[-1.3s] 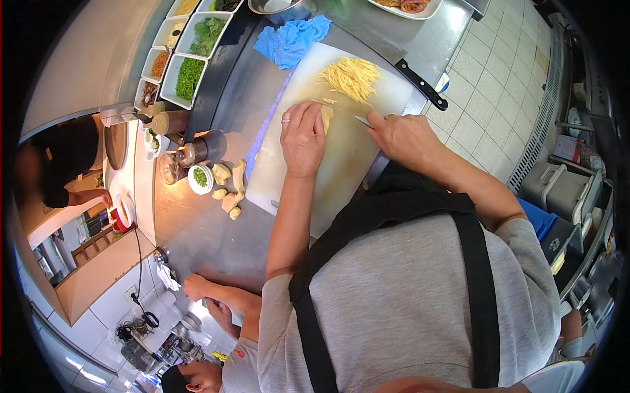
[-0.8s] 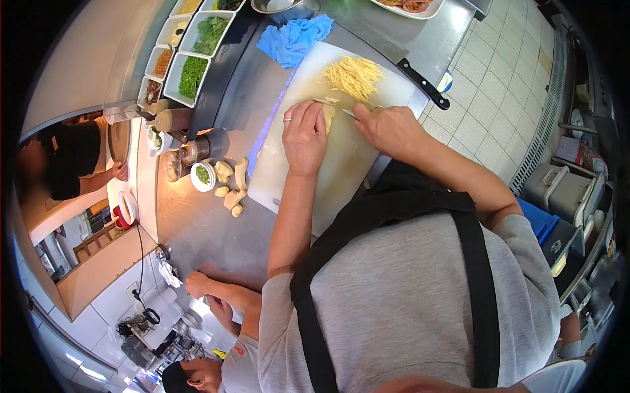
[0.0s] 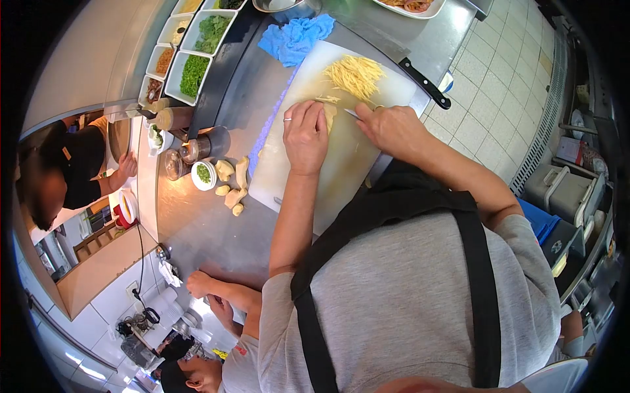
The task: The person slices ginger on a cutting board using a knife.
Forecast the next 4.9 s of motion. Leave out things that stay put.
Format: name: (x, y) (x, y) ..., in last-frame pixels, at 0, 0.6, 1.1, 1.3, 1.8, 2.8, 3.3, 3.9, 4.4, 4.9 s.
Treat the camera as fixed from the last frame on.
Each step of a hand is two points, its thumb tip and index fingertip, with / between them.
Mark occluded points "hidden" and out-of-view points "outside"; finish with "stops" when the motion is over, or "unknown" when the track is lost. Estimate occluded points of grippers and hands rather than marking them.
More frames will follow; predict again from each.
small kitchen knife: (358, 117) (363, 121) (357, 118) (364, 122) (356, 118) (357, 121) (359, 99) (374, 113) (375, 116) (321, 150)
left hand: (321, 111)/(320, 105) (321, 111)/(320, 105) (320, 111)/(319, 106) (321, 111)/(319, 106) (319, 111)/(318, 107) (320, 112)/(318, 109) (319, 111)/(317, 109) (327, 100)/(332, 98) (338, 103)/(341, 98) (326, 147)/(326, 138)
right hand: (361, 124)/(371, 119) (367, 129)/(377, 123) (360, 125)/(369, 117) (366, 130)/(376, 123) (360, 125)/(369, 118) (363, 129)/(373, 122) (371, 111)/(373, 96) (385, 121)/(388, 105) (384, 125)/(385, 107) (352, 158)/(353, 136)

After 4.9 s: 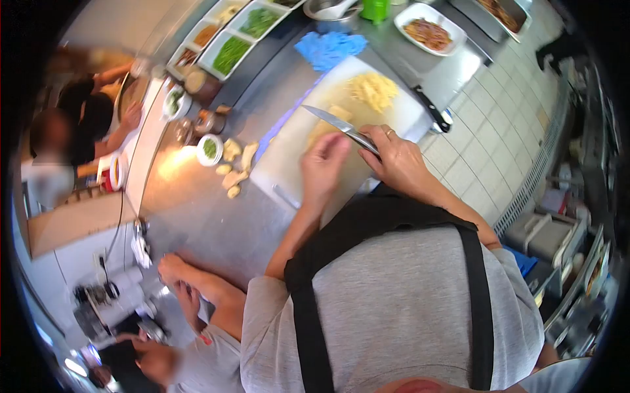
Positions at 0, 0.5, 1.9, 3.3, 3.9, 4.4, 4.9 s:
small kitchen knife: (345, 129) (260, 136) (180, 172) hidden hidden hidden hidden
long knife with black riveted handle: (413, 87) (413, 87) (378, 126) (354, 116) (352, 115) stops
left hand: (340, 141)/(341, 134) (264, 139)/(264, 133) (215, 143)/(210, 136) (336, 124)/(336, 112) (336, 123)/(336, 113) unknown
right hand: (363, 152)/(367, 132) (431, 104)/(433, 84) (401, 157)/(406, 143) (377, 132)/(382, 127) (374, 133)/(381, 128) stops

